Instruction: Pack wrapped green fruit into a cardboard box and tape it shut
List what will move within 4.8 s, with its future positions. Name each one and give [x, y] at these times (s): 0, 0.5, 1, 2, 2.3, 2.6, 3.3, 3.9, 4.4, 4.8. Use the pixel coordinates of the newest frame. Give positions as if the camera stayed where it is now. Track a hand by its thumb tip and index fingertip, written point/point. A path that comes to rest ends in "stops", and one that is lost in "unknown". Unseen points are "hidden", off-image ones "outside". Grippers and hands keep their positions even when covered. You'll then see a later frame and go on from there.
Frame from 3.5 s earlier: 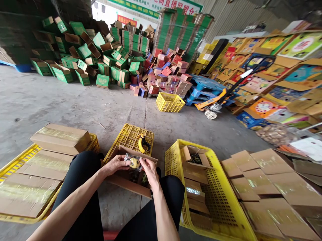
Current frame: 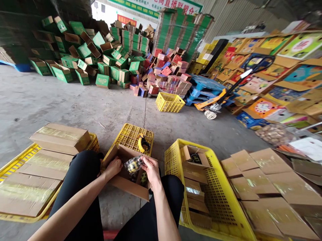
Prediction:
plastic-wrapped yellow-green fruit: [133, 165] [134, 164] [133, 162] [133, 160] stops
left hand: [122, 164]/[123, 166] [133, 165]/[134, 165] [133, 164]/[136, 160] [129, 156]/[128, 159] [130, 156]/[130, 159] [130, 157]/[129, 159] [128, 155]/[127, 157] [130, 159]/[131, 157] stops

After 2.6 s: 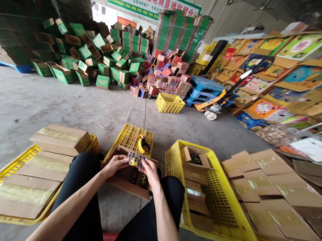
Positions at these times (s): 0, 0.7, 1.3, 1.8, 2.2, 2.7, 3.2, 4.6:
right hand: [141, 158]/[140, 159] [140, 160]/[139, 160] [140, 161]/[140, 159] [138, 162]/[138, 158] [139, 162]/[138, 158] [140, 160]/[138, 157] [138, 164]/[135, 162] [143, 158]/[140, 159]

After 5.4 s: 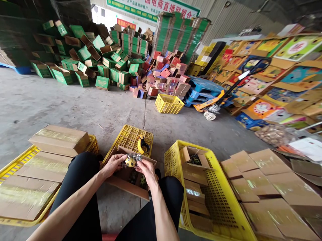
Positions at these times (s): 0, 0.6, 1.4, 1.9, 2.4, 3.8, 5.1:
plastic-wrapped yellow-green fruit: [131, 161] [126, 170] hidden hidden hidden hidden hidden
left hand: [128, 156]/[129, 160] [122, 170]/[127, 160] [125, 171]/[127, 166] [128, 156]/[131, 159] [127, 155]/[129, 159] [129, 157]/[132, 156] [129, 161]/[129, 157]
right hand: [138, 161]/[135, 160] [140, 169]/[135, 168] [136, 181]/[133, 178] [141, 166]/[139, 166] [136, 162]/[134, 163] [139, 160]/[136, 159] [135, 163]/[136, 156]

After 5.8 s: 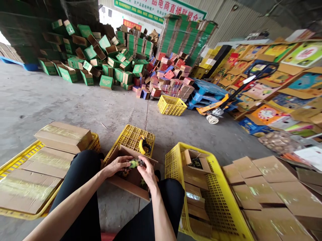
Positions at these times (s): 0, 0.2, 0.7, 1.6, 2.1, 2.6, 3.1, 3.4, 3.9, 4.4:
plastic-wrapped green fruit: [134, 164] [131, 166] [133, 173] hidden hidden hidden hidden hidden hidden hidden
left hand: [131, 163]/[134, 158] [130, 166]/[132, 161] [132, 174]/[134, 168] [131, 162]/[132, 160] [130, 160]/[131, 155] [128, 156]/[126, 158] [131, 159]/[132, 158] [130, 160]/[131, 155] [128, 154]/[131, 155] [129, 158]/[130, 157]
right hand: [138, 166]/[138, 156] [144, 166]/[141, 161] [143, 177]/[140, 175] [143, 159]/[142, 155] [143, 160]/[143, 159] [144, 158]/[144, 159] [143, 159]/[143, 160] [142, 160]/[142, 157] [140, 163]/[140, 158] [143, 161]/[141, 156]

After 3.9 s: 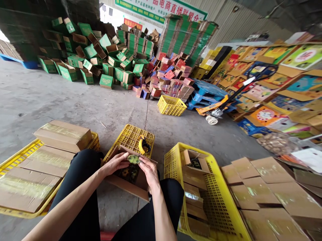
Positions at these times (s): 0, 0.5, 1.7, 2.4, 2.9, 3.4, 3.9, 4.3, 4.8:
left hand: [129, 154]/[131, 154] [130, 158]/[131, 156] [130, 162]/[131, 152] [129, 158]/[128, 157] [127, 152]/[130, 155] [129, 159]/[130, 156] [130, 164]/[132, 155] stops

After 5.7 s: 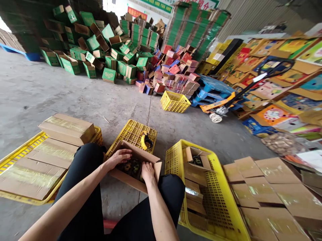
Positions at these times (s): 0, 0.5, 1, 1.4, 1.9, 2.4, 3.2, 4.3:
plastic-wrapped green fruit: hidden hidden [138, 161] [137, 157] [136, 155] [135, 159] [138, 157] [138, 161]
right hand: [145, 168]/[141, 164] [131, 170]/[130, 172] [137, 165]/[140, 161] [140, 160]/[141, 156] [145, 156]/[144, 158] [142, 157]/[142, 158] [146, 154]/[143, 153] [145, 157]/[144, 155]

